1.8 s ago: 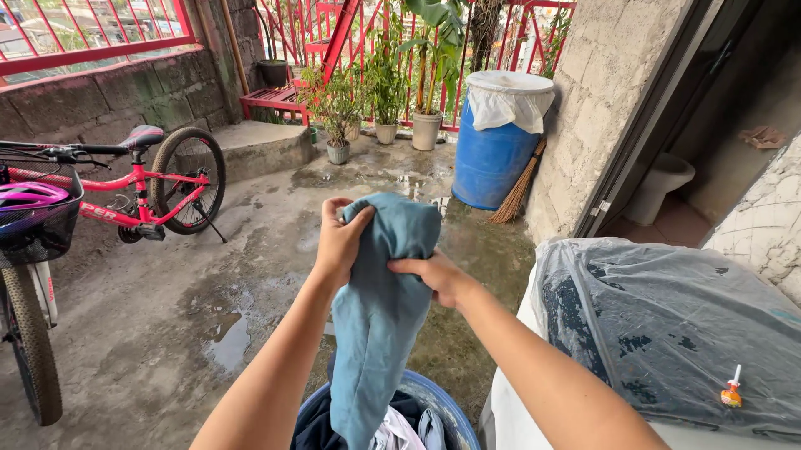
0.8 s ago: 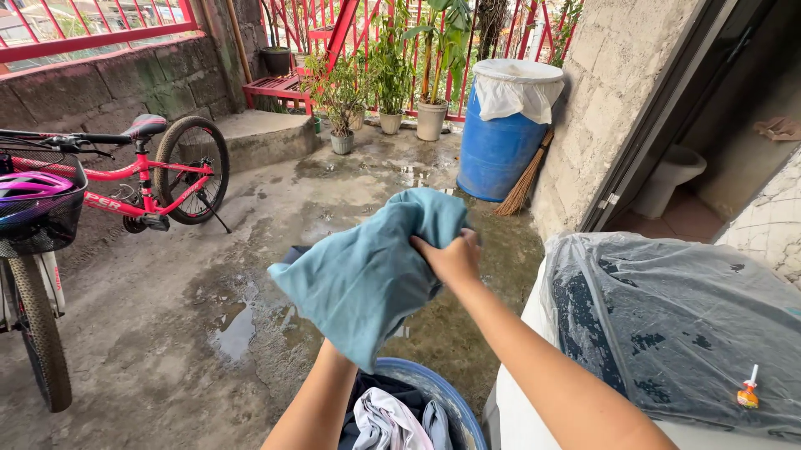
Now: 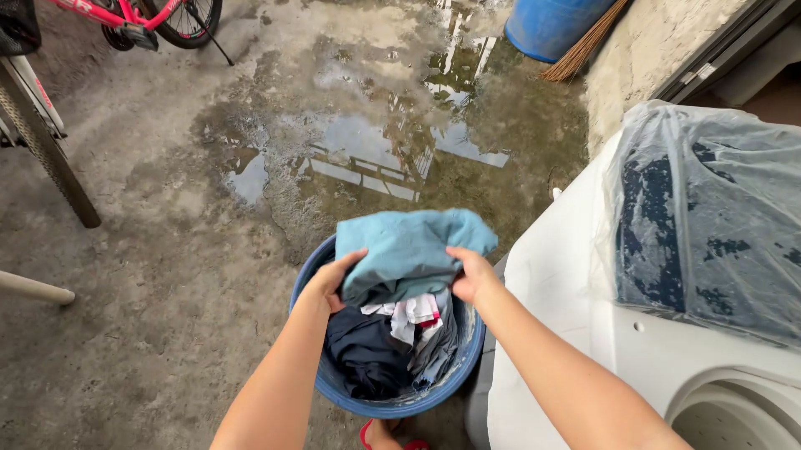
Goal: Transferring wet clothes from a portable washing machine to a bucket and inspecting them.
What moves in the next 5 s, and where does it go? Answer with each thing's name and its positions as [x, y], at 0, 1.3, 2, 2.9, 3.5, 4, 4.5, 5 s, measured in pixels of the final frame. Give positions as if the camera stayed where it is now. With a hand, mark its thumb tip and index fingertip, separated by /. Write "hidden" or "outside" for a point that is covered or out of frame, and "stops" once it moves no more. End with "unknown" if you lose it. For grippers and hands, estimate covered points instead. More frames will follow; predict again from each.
light blue garment: [411, 252] [399, 287] stops
teal garment with navy trim: hidden hidden outside [642, 435] [596, 428] outside outside outside
left hand: [373, 251]/[354, 265] [428, 251]/[427, 241] [711, 415]/[724, 398] [709, 411]/[697, 389] [716, 418]/[702, 398] outside/[702, 417] [707, 420]/[678, 398] [758, 441]/[732, 414]
right hand: [442, 245]/[442, 250] [485, 263]/[488, 250] outside/[732, 436] [681, 438]/[673, 421] [634, 449]/[631, 421] [693, 449]/[679, 435] outside outside/[729, 449]

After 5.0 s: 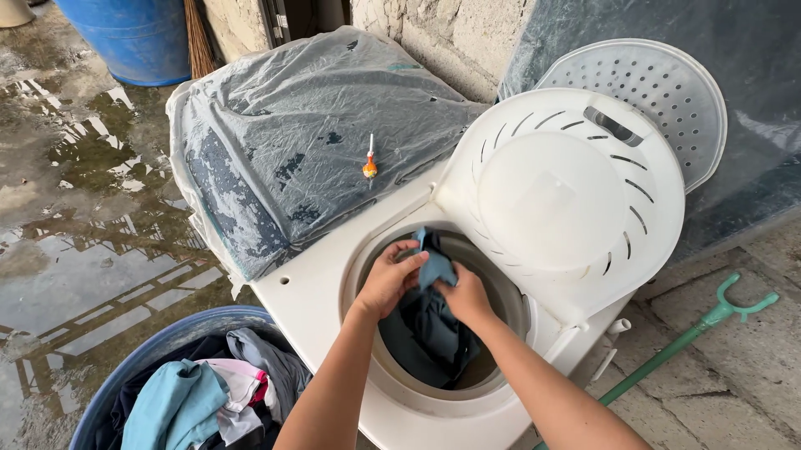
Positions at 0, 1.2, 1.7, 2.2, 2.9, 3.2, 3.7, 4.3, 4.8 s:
left hand: [429, 253]/[419, 245] [420, 264]/[414, 274] [391, 248]/[389, 254] [425, 281]/[408, 263] [431, 278]/[402, 266] [408, 265]/[397, 248] [412, 257]/[413, 259] [410, 266]/[405, 274] [401, 282]/[401, 278]
right hand: [432, 280]/[444, 264] [412, 285]/[416, 265] [422, 274]/[423, 276] [453, 279]/[447, 273] [427, 281]/[408, 258] [426, 268]/[438, 244] [425, 251]/[429, 257] [429, 272]/[436, 264] [445, 283]/[442, 270]

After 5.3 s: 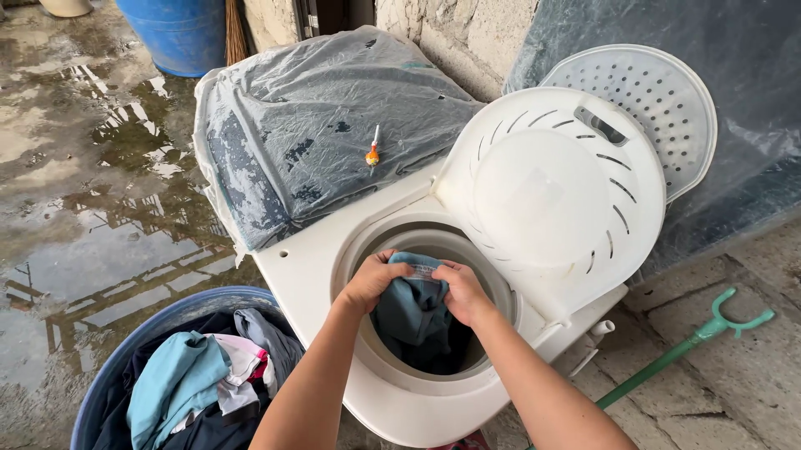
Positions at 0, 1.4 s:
teal garment with navy trim: [412, 304] [422, 211]
left hand: [422, 274]/[406, 269] [291, 85]/[303, 76]
right hand: [428, 271]/[429, 265] [575, 160]/[590, 141]

